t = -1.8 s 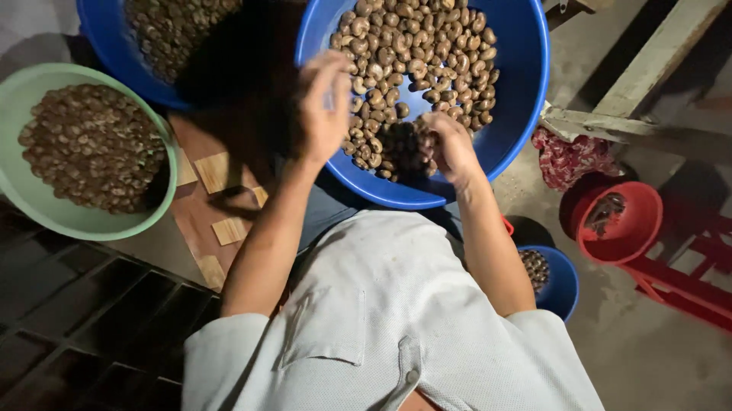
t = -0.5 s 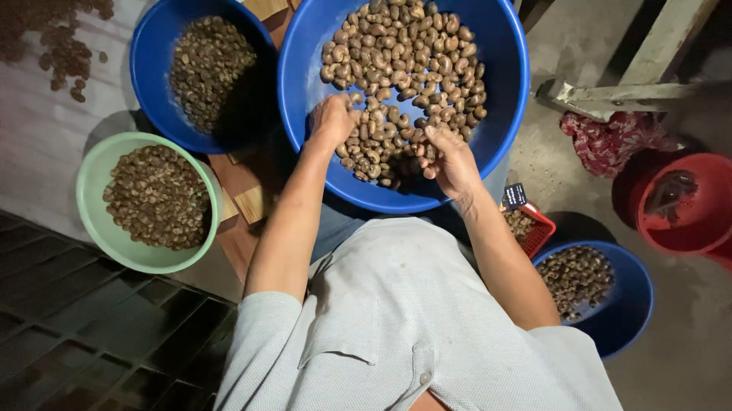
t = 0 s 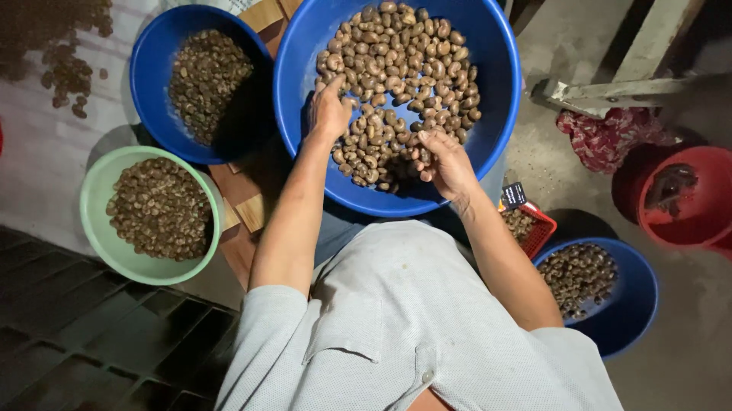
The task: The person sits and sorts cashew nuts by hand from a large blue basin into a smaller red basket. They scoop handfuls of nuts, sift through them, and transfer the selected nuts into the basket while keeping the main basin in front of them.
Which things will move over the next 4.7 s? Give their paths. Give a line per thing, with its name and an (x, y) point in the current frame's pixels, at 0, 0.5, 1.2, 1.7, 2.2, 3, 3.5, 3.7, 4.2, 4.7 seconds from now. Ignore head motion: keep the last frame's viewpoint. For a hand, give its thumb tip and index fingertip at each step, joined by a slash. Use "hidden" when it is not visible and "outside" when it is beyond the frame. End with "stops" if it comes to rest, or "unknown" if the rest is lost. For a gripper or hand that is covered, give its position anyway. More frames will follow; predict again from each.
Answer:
handful of cashew nuts: (421, 156) (419, 156) (417, 151) (426, 146) (426, 153) (424, 153) (424, 154) (423, 154) (423, 156) (413, 122)
left hand: (345, 98)/(345, 78) (360, 110)/(360, 102) (374, 120)/(369, 115) (414, 126)/(418, 127) (347, 95)/(349, 98) (350, 94)/(360, 84) (376, 100)/(369, 101) (385, 100)/(384, 92) (384, 126)/(378, 118) (385, 128)/(383, 117)
right hand: (420, 133)/(417, 141) (418, 133)/(418, 139) (418, 132)/(414, 138) (436, 119)/(422, 137) (428, 128)/(421, 142) (425, 128)/(416, 141) (422, 129)/(413, 138) (423, 129)/(413, 138) (418, 129)/(411, 140) (414, 110)/(414, 77)

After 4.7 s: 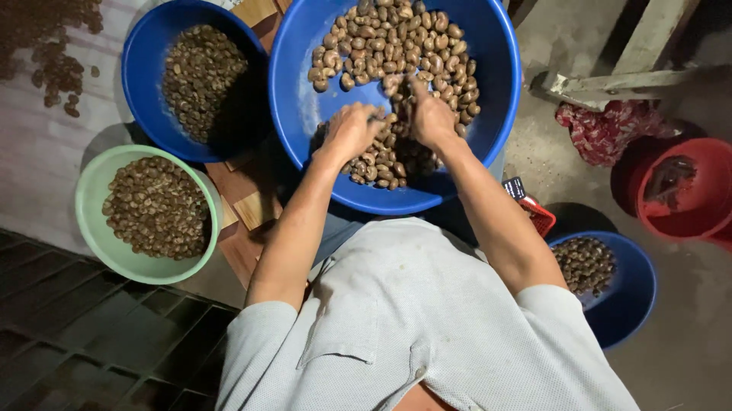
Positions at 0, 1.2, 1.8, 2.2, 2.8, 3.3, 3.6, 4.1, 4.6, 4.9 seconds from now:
handful of cashew nuts: (412, 119) (428, 136) stops
left hand: (384, 125)/(382, 114) (357, 91)/(370, 68) (391, 86)/(397, 79) (337, 89)/(341, 68) (336, 76)/(338, 62) (378, 99)/(398, 86) (362, 81)/(365, 73) (336, 75)/(332, 64) (336, 75)/(339, 81) (327, 68)/(336, 65)
right hand: (413, 106)/(412, 73) (422, 128)/(415, 128) (421, 128)/(418, 132) (422, 129)/(416, 127) (424, 130)/(417, 127) (423, 132)/(417, 132) (425, 132)/(423, 134) (423, 131)/(419, 130) (422, 131)/(418, 130) (420, 131)/(422, 137)

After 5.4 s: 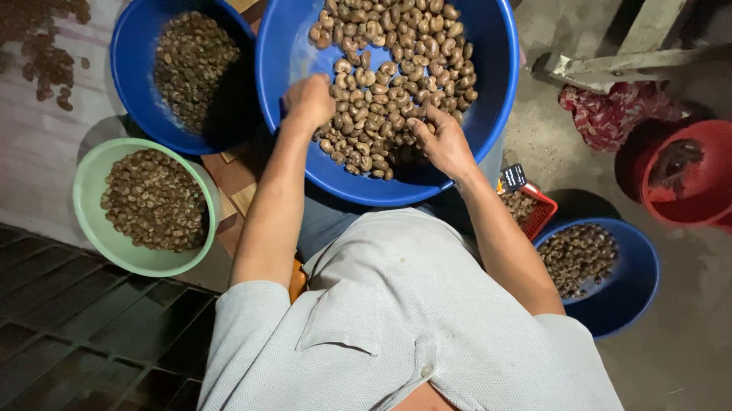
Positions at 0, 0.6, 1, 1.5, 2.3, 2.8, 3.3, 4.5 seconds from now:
handful of cashew nuts: (423, 124) (422, 126) (422, 127) (437, 129) (439, 120) (440, 120) (438, 121) (434, 122)
left hand: (329, 104)/(329, 91) (330, 110)/(321, 105) (365, 101)/(364, 102) (436, 113)/(440, 106) (346, 89)/(346, 85) (336, 97)/(337, 91) (329, 97)/(327, 67) (370, 119)/(370, 76)
right hand: (414, 120)/(412, 123) (413, 119)/(410, 116) (410, 119)/(406, 119) (444, 87)/(420, 110) (443, 90)/(425, 106) (444, 88)/(432, 105) (443, 90)/(429, 109) (434, 92)/(426, 106)

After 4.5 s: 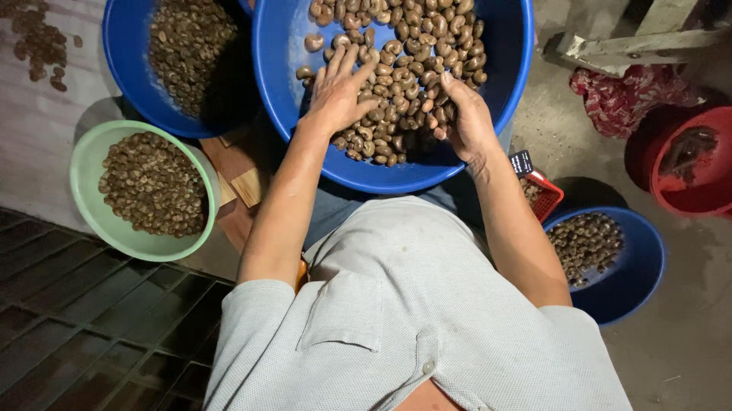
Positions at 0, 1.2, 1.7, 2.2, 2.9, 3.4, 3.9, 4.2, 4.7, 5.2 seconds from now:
left hand: (374, 103)/(375, 58) (362, 95)/(372, 70) (377, 99)/(383, 63) (374, 87)/(387, 66) (365, 123)/(380, 95) (391, 119)/(407, 84) (389, 111)/(391, 87) (387, 104)/(386, 88) stops

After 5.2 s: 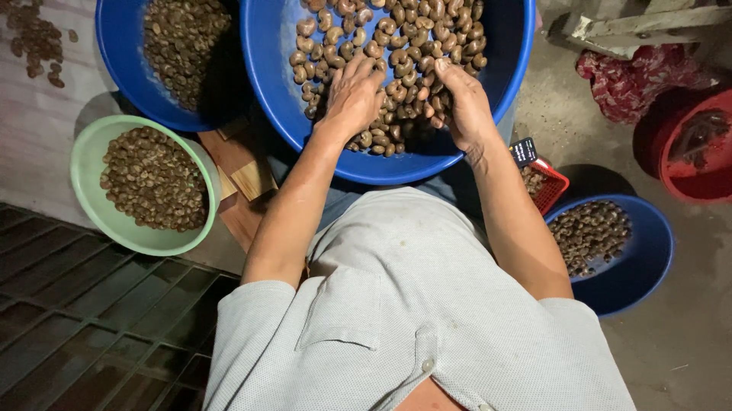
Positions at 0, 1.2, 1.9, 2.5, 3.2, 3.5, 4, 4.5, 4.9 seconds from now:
handful of cashew nuts: (438, 97) (463, 93) (499, 124) (503, 121) (506, 125) stops
left hand: (383, 95)/(383, 75) (393, 70)/(395, 64) (388, 64)/(407, 53) (415, 53)/(433, 29) (400, 62)/(403, 44) (392, 50)/(392, 42) (409, 63)/(409, 47) (400, 36)/(411, 22) (438, 71)/(434, 67)
right hand: (436, 63)/(432, 76) (477, 55)/(455, 74) (521, 96)/(495, 108) stops

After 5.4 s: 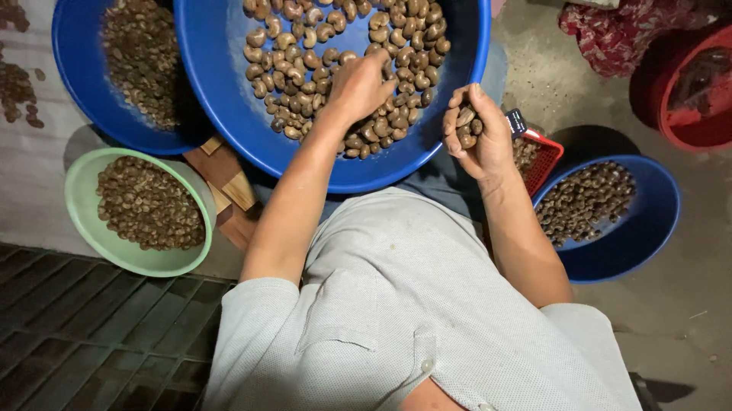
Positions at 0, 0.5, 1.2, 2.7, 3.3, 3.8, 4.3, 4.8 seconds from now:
left hand: (394, 85)/(388, 60) (396, 59)/(395, 64) (409, 78)/(405, 50) (403, 99)/(419, 78) (406, 101)/(414, 87) (409, 108)/(417, 79) (416, 98)/(421, 80) (412, 64)/(414, 66)

